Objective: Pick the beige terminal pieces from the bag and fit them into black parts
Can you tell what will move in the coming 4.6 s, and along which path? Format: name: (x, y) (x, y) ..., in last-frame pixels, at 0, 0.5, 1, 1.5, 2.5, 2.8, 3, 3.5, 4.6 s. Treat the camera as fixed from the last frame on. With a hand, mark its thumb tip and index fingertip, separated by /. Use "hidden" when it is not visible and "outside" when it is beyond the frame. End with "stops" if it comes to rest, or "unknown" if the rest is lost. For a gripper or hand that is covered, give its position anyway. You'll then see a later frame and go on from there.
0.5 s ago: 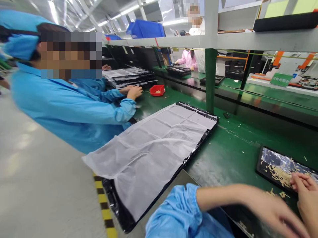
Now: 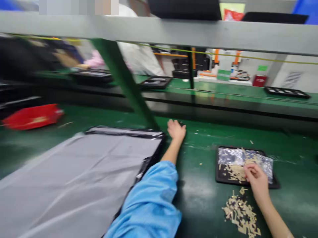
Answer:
flat black plastic part: (187, 143) (212, 150) (241, 159) (249, 171) (243, 168) (242, 168) stops
left hand: (185, 126)/(179, 121) (188, 118)/(185, 117) (241, 153)/(234, 155) (249, 175)/(244, 169) (246, 169)/(241, 170) stops
right hand: (243, 169)/(246, 171) (243, 167)/(243, 171) (248, 168)/(249, 170) (254, 167)/(255, 170) (251, 169)/(252, 171) (250, 169)/(251, 172) (250, 169)/(251, 172) (248, 169)/(250, 171) (248, 167)/(250, 170)

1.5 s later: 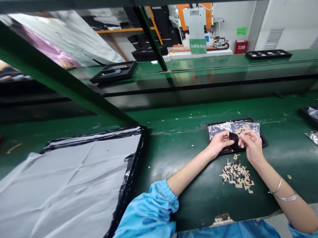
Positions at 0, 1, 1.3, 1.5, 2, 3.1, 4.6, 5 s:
flat black plastic part: (234, 139) (229, 137) (227, 138) (227, 138) (226, 138) (226, 138) (222, 137) (222, 137)
left hand: (237, 143)/(233, 138) (234, 138)/(230, 140) (232, 137)/(229, 139) (232, 138)/(229, 139) (233, 137)/(229, 139) (234, 137)/(228, 140) (231, 134)/(228, 137) (231, 134)/(228, 137)

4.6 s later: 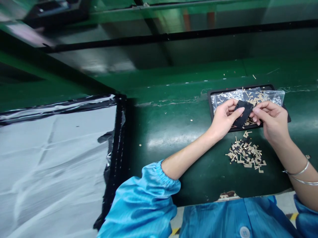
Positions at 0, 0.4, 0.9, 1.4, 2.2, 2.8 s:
left hand: (250, 108)/(242, 111) (249, 107)/(242, 111) (250, 109)/(241, 111) (251, 111)/(245, 111) (255, 120)/(250, 100) (240, 119)/(250, 105)
right hand: (251, 109)/(254, 110) (252, 109)/(254, 110) (251, 109)/(254, 110) (254, 113)/(257, 113) (252, 114)/(257, 114) (250, 118)/(253, 118)

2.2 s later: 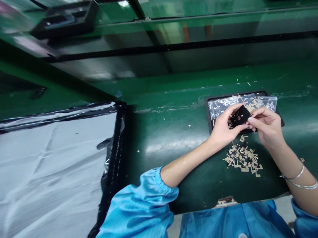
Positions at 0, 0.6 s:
left hand: (250, 125)/(245, 106) (235, 124)/(245, 111)

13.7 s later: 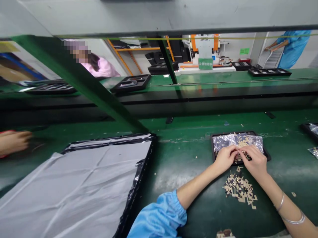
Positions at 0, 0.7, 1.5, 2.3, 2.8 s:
right hand: (240, 152)/(238, 152) (242, 152)/(242, 151) (250, 147)/(247, 146) (242, 155)/(241, 155) (242, 156)/(241, 156)

